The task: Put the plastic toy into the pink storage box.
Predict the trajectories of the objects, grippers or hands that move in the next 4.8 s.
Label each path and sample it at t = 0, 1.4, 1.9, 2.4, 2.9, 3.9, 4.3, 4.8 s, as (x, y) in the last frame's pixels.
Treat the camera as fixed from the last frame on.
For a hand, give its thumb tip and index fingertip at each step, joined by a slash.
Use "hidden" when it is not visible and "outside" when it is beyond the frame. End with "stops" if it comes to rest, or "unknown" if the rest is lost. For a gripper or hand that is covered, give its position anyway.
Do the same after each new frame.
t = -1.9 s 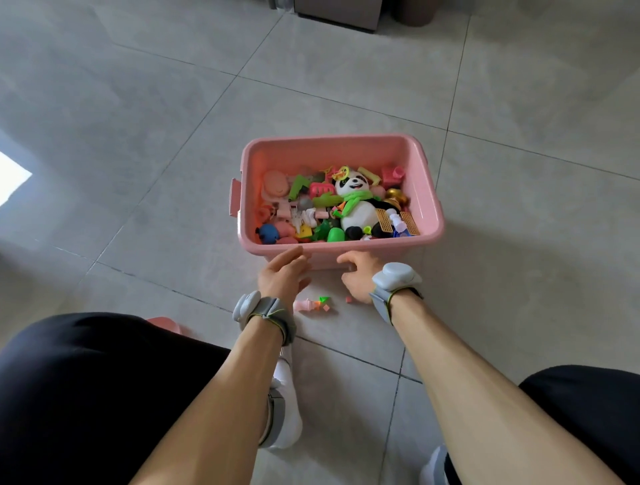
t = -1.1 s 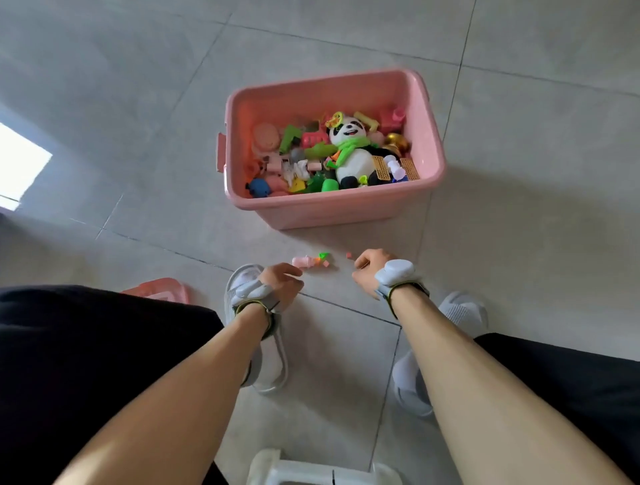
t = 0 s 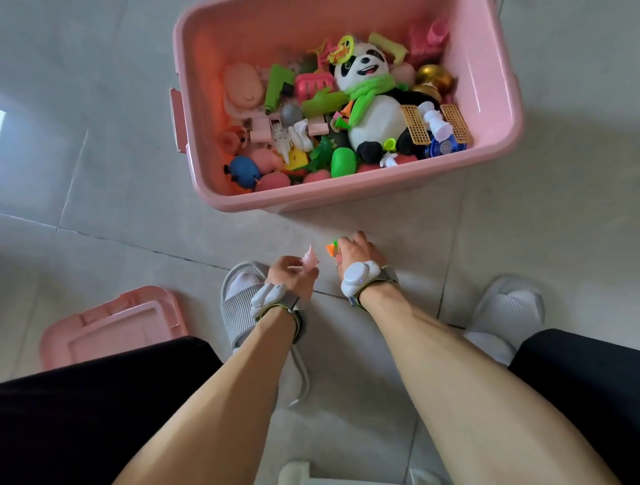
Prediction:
small pale pink plastic toy: (310, 260) (274, 161) (296, 181) stops
small orange and green toy carrot: (333, 248) (333, 248) (333, 248) (333, 248) (342, 243) hidden hidden (401, 168)
left hand: (318, 262)/(307, 266) (270, 181)/(263, 159) (266, 169)/(272, 165) (317, 267)/(319, 261) (338, 263)/(347, 232) (371, 238)/(384, 237) (329, 176)/(338, 170) (381, 147)/(397, 146)
right hand: (340, 253)/(344, 247) (347, 159)/(356, 162) (345, 165)/(328, 151) (390, 251)/(373, 242) (418, 264)/(407, 254) (436, 235)/(421, 227) (411, 179)/(412, 142) (443, 174)/(432, 162)

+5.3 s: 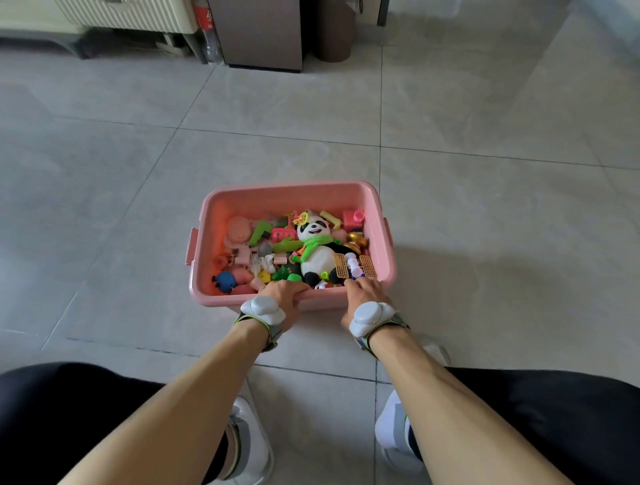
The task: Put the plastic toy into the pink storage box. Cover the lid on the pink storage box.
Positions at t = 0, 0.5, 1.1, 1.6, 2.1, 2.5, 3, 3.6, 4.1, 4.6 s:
pink storage box: (291, 245) (319, 294) (333, 283) stops
pink box lid: (118, 389) (118, 389) (118, 389) (118, 389) (118, 389) outside outside (104, 415) (84, 321) (229, 227)
left hand: (293, 300)/(312, 292) (319, 375)/(343, 364) (302, 338)/(319, 329) (108, 344)/(119, 334) outside outside outside/(165, 479) outside/(49, 482) outside (113, 292)/(120, 264)
right hand: (351, 308)/(348, 289) (373, 388)/(371, 364) (335, 357)/(332, 339) (144, 336)/(143, 319) (82, 467)/(90, 442) outside/(138, 474) outside/(161, 472) (121, 458)/(108, 430) (97, 348)/(104, 331) (305, 284)/(269, 255)

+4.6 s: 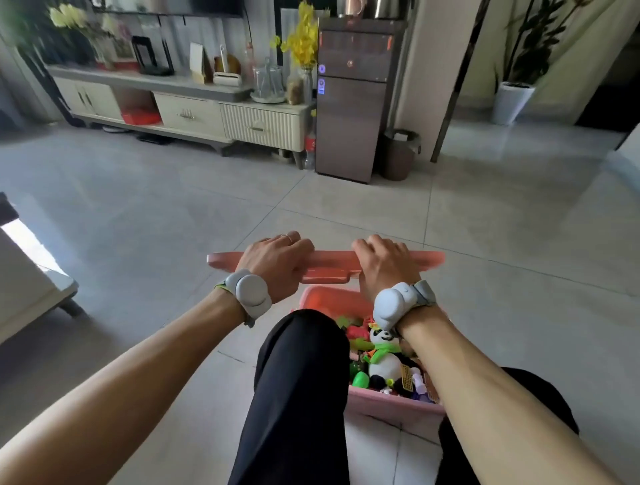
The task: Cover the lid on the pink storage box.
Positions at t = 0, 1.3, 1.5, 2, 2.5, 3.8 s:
pink box lid: (326, 264) (380, 326) (382, 327) (377, 335) (373, 335) (387, 330)
left hand: (301, 265)/(305, 255) (354, 278)/(368, 268) (354, 281)/(370, 277) (361, 296)/(369, 290) (352, 294)/(361, 289) (425, 355)/(433, 324)
right hand: (377, 280)/(363, 264) (424, 293)/(407, 277) (420, 299)/(406, 287) (411, 314)/(402, 304) (406, 317)/(402, 307) (446, 359)/(447, 358)

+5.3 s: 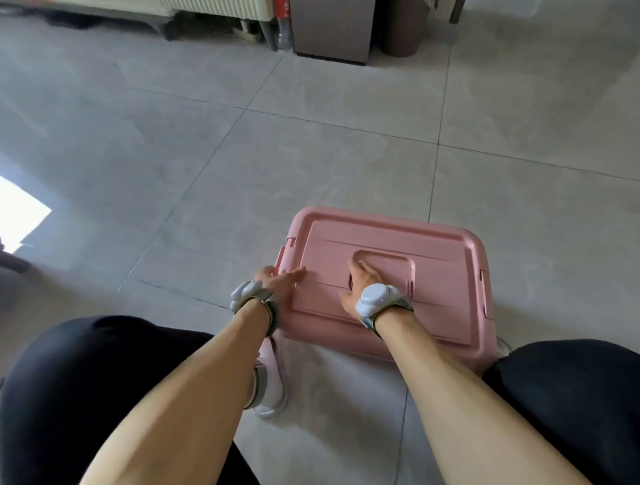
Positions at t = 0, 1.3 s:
pink box lid: (385, 283) (431, 267)
left hand: (306, 263)/(285, 277) (337, 253)/(331, 246)
right hand: (341, 292)/(350, 262) (384, 278)/(398, 247)

